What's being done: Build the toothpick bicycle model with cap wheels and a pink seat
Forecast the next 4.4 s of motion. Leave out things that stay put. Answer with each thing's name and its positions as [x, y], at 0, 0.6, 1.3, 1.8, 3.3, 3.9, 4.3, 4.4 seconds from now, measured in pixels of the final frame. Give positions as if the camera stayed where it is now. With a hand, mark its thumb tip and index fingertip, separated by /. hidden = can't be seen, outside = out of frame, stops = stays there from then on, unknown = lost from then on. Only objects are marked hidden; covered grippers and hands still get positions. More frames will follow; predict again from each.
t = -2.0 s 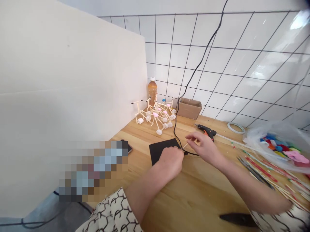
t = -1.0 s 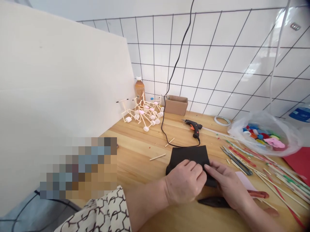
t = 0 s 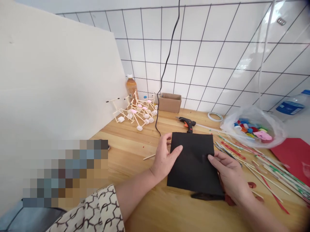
black paper sheet: [194, 161] [192, 175] [191, 177] [190, 178] [189, 179] [188, 182] stops
left hand: [181, 146]/[174, 135] [189, 155]/[188, 153] [188, 153]/[188, 153] [189, 153]/[189, 154] [189, 159]/[188, 156] [189, 157]/[188, 156] [190, 161]/[189, 156] [190, 161]/[189, 156]
right hand: [208, 156]/[204, 152] [208, 156]/[203, 151] [207, 159]/[205, 155] [209, 157]/[209, 156] [208, 157]/[207, 159] [204, 160]/[206, 164] [205, 159]/[207, 163] [206, 159]/[208, 162]

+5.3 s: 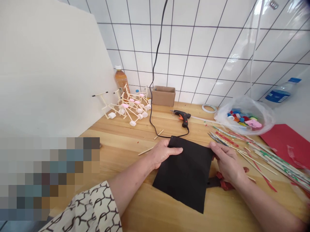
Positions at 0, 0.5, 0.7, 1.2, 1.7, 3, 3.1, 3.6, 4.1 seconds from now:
black paper sheet: [184, 172] [182, 172] [182, 171] [183, 172] [182, 172] [175, 165] stops
gray thread snips: [219, 140] [219, 140] [219, 140] [222, 142] [224, 143] [218, 145] [217, 148] [214, 149] [211, 151]
left hand: [186, 151]/[185, 148] [186, 151]/[184, 148] [186, 151]/[183, 148] [186, 152]/[183, 148] [186, 152]/[183, 148] [178, 146]/[177, 142] stops
right hand: [210, 144]/[207, 154] [202, 149]/[204, 158] [209, 145]/[208, 152] [224, 146]/[224, 145] [222, 146]/[226, 147] [212, 152]/[212, 153] [211, 153]/[212, 155] [215, 151]/[212, 157] [213, 153]/[213, 161]

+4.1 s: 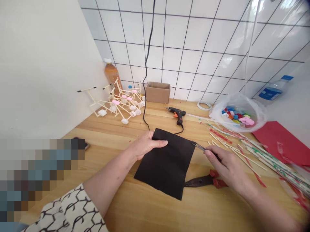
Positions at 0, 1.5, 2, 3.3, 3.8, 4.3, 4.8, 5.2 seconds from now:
black paper sheet: [166, 163] [178, 172] [179, 178] [184, 181] [184, 192] [180, 195] [180, 194] [185, 185]
left hand: [170, 144]/[170, 141] [173, 144]/[172, 142] [170, 146]/[171, 143] [172, 151]/[175, 146] unknown
right hand: [206, 151]/[206, 159] [195, 146]/[191, 143] [198, 152]/[193, 147] [197, 153]/[195, 148] [193, 157]/[190, 153] [190, 162]/[186, 158] [191, 162]/[187, 157] [197, 157]/[195, 152]

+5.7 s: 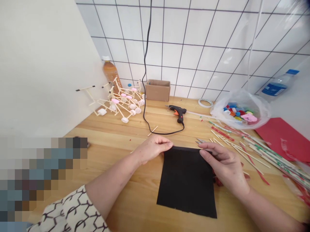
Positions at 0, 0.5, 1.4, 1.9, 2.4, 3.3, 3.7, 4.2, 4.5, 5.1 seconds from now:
black paper sheet: [187, 180] [187, 178] [187, 196] [179, 179] [176, 177] [171, 190] [175, 192] [178, 198] stops
left hand: [175, 145]/[175, 149] [173, 146]/[171, 150] [181, 156]/[180, 165] [172, 144]/[170, 150] [169, 142]/[169, 147] [179, 154]/[178, 160] [180, 154]/[175, 161] [182, 159]/[181, 164] stops
right hand: [201, 152]/[199, 147] [201, 151]/[199, 147] [185, 158]/[183, 164] [200, 150]/[199, 157] [201, 150]/[201, 157] [193, 161]/[194, 162] [193, 159]/[193, 164] [191, 163]/[188, 168] [191, 163]/[188, 168] [194, 165]/[188, 165]

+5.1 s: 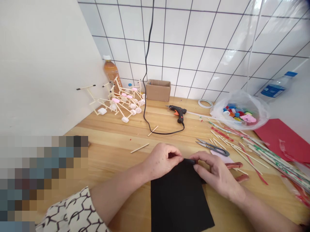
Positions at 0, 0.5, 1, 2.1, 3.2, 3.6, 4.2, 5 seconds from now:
black paper sheet: [179, 196] [181, 196] [183, 193] [188, 186] [188, 180] [182, 196] [183, 197] [189, 177]
left hand: [182, 158]/[182, 164] [184, 159]/[182, 166] [181, 156]/[178, 162] [177, 151]/[176, 156] [174, 150]/[173, 151] [184, 159]/[184, 160] [185, 162]/[182, 164] [177, 151]/[172, 149]
right hand: [194, 165]/[188, 164] [190, 159]/[189, 166] [194, 155]/[194, 164] [200, 152]/[198, 158] [202, 150]/[201, 155] [192, 160]/[192, 167] [193, 160]/[192, 167] [204, 148]/[203, 154]

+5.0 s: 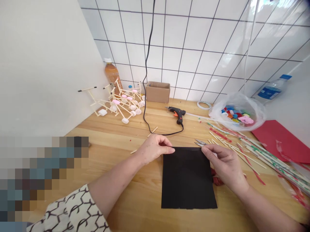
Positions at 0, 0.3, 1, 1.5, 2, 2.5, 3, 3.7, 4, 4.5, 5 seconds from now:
black paper sheet: [187, 177] [185, 173] [181, 186] [177, 187] [175, 188] [174, 189] [169, 187] [164, 176] [165, 172] [167, 173] [168, 175]
left hand: [176, 151]/[171, 150] [173, 146]/[170, 144] [178, 154]/[177, 150] [177, 152]/[176, 150] [177, 151]/[177, 152] [178, 152]/[178, 152] [177, 145]/[173, 153] [169, 136]/[165, 143] [167, 134]/[163, 140] [171, 142]/[169, 142] [172, 146]/[171, 151]
right hand: [202, 149]/[201, 154] [203, 147]/[201, 153] [184, 149]/[184, 159] [181, 148]/[189, 159] [179, 150]/[179, 160] [180, 149]/[184, 162] [179, 152]/[185, 163] [187, 158]/[190, 169] [191, 157]/[193, 169] [195, 158]/[196, 166] [196, 160]/[199, 169]

